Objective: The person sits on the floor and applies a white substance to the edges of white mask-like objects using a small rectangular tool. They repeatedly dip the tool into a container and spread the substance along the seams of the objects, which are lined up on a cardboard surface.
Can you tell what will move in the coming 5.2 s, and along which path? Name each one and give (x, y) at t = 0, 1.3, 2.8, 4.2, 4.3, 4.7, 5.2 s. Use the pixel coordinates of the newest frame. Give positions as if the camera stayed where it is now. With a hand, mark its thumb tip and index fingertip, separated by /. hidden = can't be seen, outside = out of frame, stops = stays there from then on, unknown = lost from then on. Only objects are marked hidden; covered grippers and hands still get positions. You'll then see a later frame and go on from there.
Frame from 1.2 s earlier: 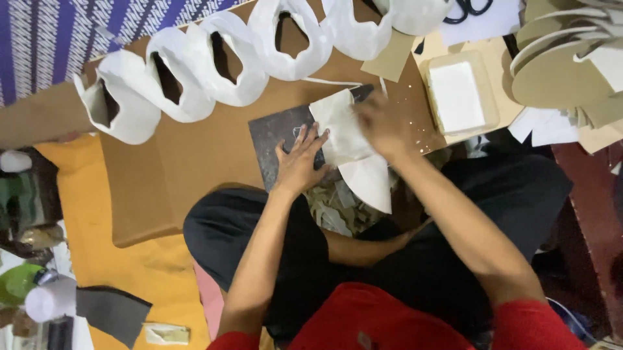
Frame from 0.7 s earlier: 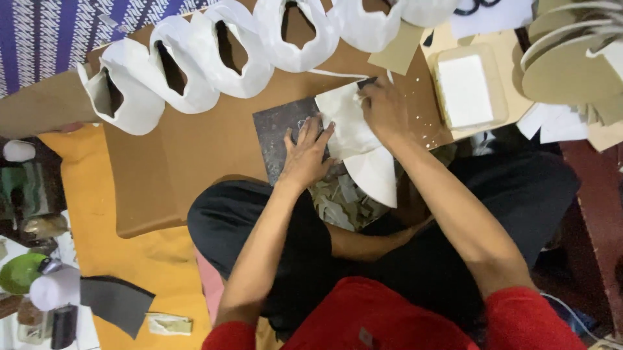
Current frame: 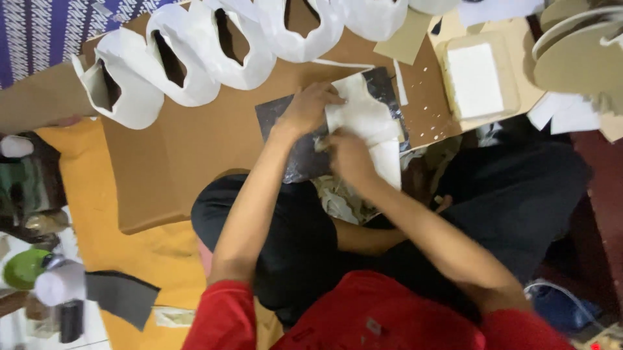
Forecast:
white fabric shoe upper with cream lining: (370, 122) (360, 136) (361, 135) (361, 139) (364, 137) (353, 131) (345, 118)
small off-white glue applicator pad: (322, 144) hidden (364, 105) (377, 94) (378, 93) (365, 119) (384, 111)
left hand: (319, 107)/(342, 107) (338, 134)/(338, 103) (334, 136)/(342, 103) (338, 132)/(329, 103) (338, 133)/(329, 104) (336, 106)/(311, 92) (276, 58)/(297, 82)
right hand: (334, 147)/(326, 140) (361, 93)/(360, 86) (373, 106)/(369, 102) (367, 104)/(363, 94) (382, 101)/(379, 94) (368, 124)/(370, 112) (391, 114)/(381, 103)

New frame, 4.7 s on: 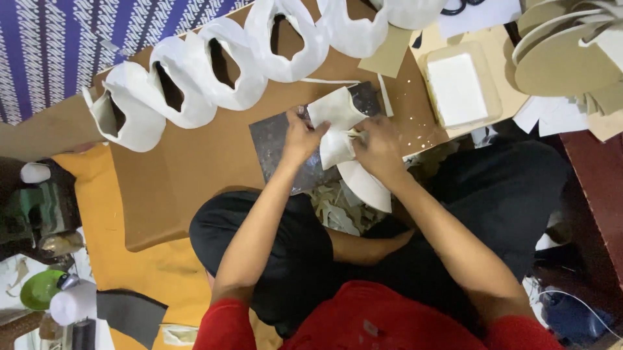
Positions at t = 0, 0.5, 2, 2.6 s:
white fabric shoe upper with cream lining: (345, 146) (333, 134) (363, 200) (366, 185)
small off-white glue applicator pad: (355, 134) (368, 126) (425, 185) (410, 166)
left hand: (327, 123)/(304, 112) (266, 83)/(288, 103) (348, 179)/(352, 144) (343, 163)/(346, 136)
right hand: (358, 139)/(360, 128) (374, 128)/(364, 118) (428, 174)/(412, 188) (410, 168)/(394, 169)

